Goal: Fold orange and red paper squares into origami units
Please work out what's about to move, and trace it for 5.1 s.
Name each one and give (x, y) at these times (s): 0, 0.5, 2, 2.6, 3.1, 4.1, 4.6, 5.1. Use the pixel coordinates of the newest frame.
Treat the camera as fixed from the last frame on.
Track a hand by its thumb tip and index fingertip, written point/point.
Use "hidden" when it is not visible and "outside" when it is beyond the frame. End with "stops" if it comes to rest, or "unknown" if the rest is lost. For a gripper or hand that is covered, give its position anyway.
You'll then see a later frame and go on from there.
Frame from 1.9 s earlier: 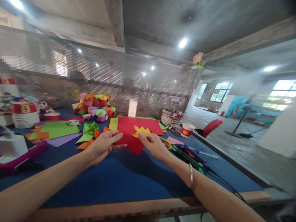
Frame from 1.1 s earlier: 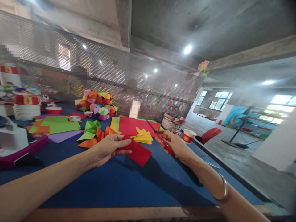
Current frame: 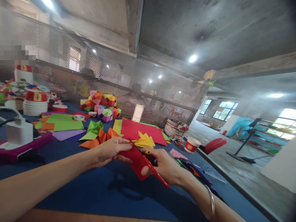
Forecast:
small red paper square: (137, 162) (137, 162) (144, 145) (136, 168) (134, 156) (135, 161) (133, 159) (133, 159)
scissors with red and yellow handles: (150, 163) (149, 164) hidden (160, 153) (155, 158) (152, 155) (144, 161) (142, 159)
left hand: (140, 148)/(138, 152) (140, 148)/(139, 152) (130, 150)/(147, 150) (143, 150)/(138, 149) (146, 147)/(137, 146) (140, 147)/(133, 145) (136, 151)/(132, 146) (136, 150)/(134, 147)

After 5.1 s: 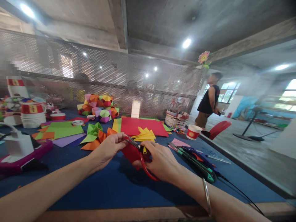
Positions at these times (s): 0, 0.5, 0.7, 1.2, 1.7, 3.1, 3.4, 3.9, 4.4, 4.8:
right hand: (134, 164)/(138, 148) (136, 158)/(139, 147) (136, 158)/(139, 148) (138, 158)/(140, 148) (141, 158)/(140, 148) (142, 156)/(140, 151) (145, 156)/(141, 152) (137, 156)/(142, 152) (134, 159)/(141, 151) (134, 160)/(140, 151)

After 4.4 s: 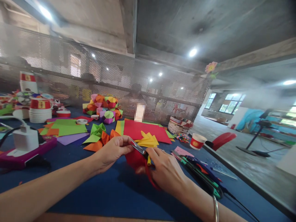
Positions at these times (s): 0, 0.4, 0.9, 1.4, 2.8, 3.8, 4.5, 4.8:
small red paper square: (135, 159) (135, 159) (134, 160) (134, 160) hidden (127, 147) (133, 159) (135, 154)
scissors with red and yellow handles: (146, 157) (146, 157) (146, 157) (147, 158) (182, 159) stops
right hand: (136, 165)/(144, 157) (136, 166)/(143, 157) (141, 165)/(144, 157) (140, 164)/(145, 157) (144, 154)/(141, 154) (140, 136)/(138, 146) (131, 156)/(134, 157) (134, 150)/(137, 154)

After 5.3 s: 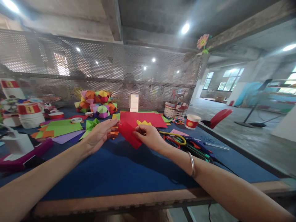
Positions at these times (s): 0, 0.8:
left hand: (121, 120)/(121, 123) (130, 143)/(128, 138)
right hand: (132, 133)/(135, 137) (135, 132)/(133, 130)

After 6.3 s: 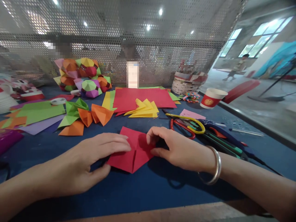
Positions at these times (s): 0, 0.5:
left hand: (109, 157)/(130, 152) (120, 160)/(128, 172)
right hand: (154, 151)/(150, 146) (141, 164)/(141, 169)

